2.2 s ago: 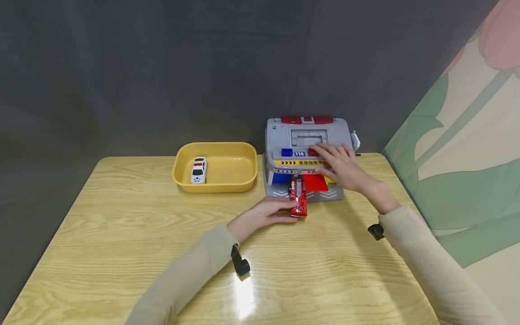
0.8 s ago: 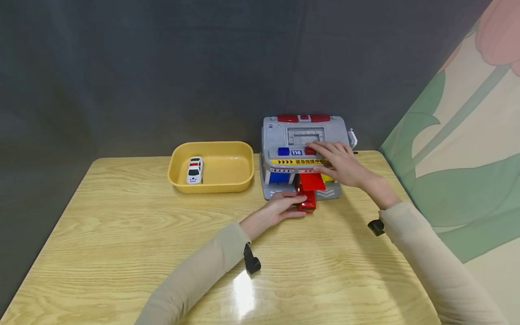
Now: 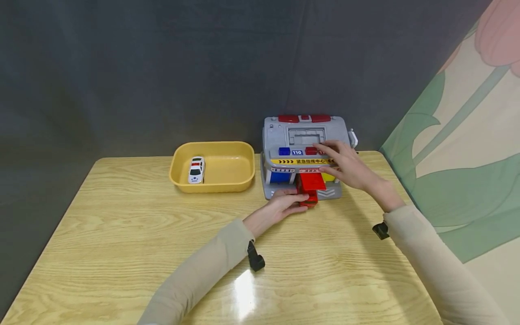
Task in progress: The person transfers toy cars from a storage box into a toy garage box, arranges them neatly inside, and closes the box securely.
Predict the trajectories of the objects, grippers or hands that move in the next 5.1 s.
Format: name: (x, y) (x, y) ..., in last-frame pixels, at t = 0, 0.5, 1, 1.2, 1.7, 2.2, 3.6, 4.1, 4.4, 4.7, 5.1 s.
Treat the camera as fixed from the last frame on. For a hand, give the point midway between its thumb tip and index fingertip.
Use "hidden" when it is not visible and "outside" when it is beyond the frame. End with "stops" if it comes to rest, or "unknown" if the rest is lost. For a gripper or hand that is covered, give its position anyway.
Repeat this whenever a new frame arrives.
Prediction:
left hand: (309, 194) (312, 194) (310, 196) (309, 195) (310, 192) (304, 192) (304, 186) (302, 185) (297, 183) (293, 177) (286, 155)

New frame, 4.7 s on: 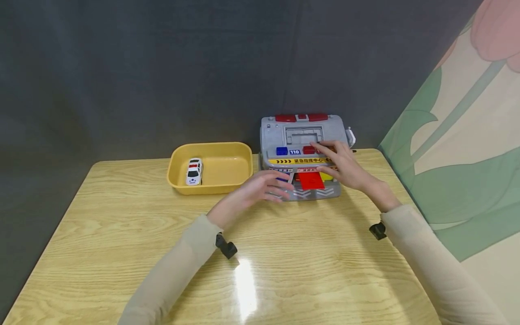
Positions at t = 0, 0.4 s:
left hand: (291, 176) (283, 155)

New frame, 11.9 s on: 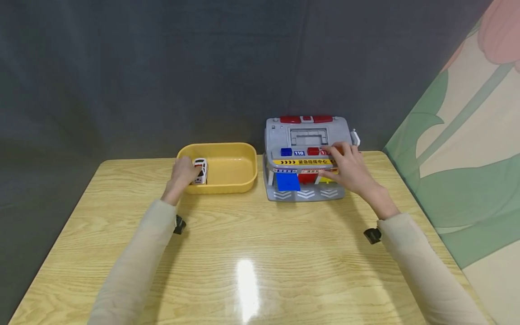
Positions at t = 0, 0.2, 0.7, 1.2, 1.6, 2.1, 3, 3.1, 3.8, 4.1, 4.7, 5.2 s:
white toy police car: (200, 171) (200, 171) (203, 172) (206, 172) (208, 169) (211, 164) (225, 166) (226, 168) (239, 179) (242, 184) (254, 198) (265, 201)
left hand: (203, 170) (204, 172) (208, 175) (211, 175) (212, 170) (216, 168) (229, 168) (230, 170) (244, 180) (247, 183) (260, 197) (271, 201)

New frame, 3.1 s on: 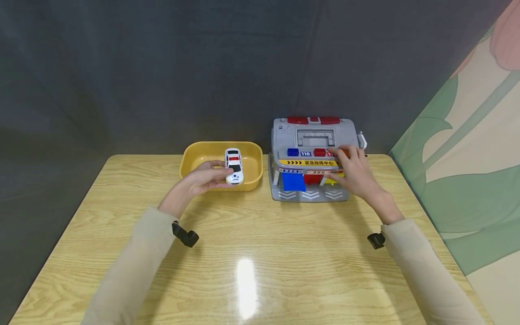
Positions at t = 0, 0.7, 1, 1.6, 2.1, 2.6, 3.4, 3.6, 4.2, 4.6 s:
white toy police car: (233, 166) (246, 178) (249, 183) (260, 197) (271, 201) (276, 201) (290, 201) (289, 199) (289, 196) (290, 195)
left hand: (237, 168) (250, 179) (253, 182) (265, 196) (276, 200) (284, 200) (292, 200) stops

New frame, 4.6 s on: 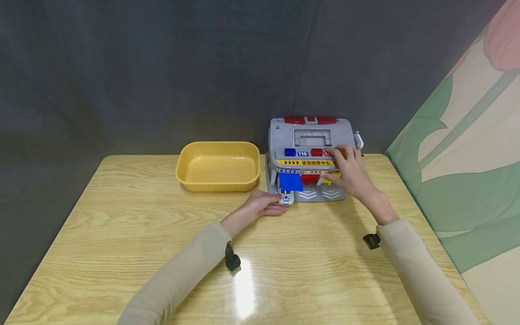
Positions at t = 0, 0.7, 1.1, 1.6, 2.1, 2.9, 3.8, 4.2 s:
left hand: (288, 199) (287, 196) (287, 194) (280, 182) (281, 176) (280, 177) (283, 170) (302, 160)

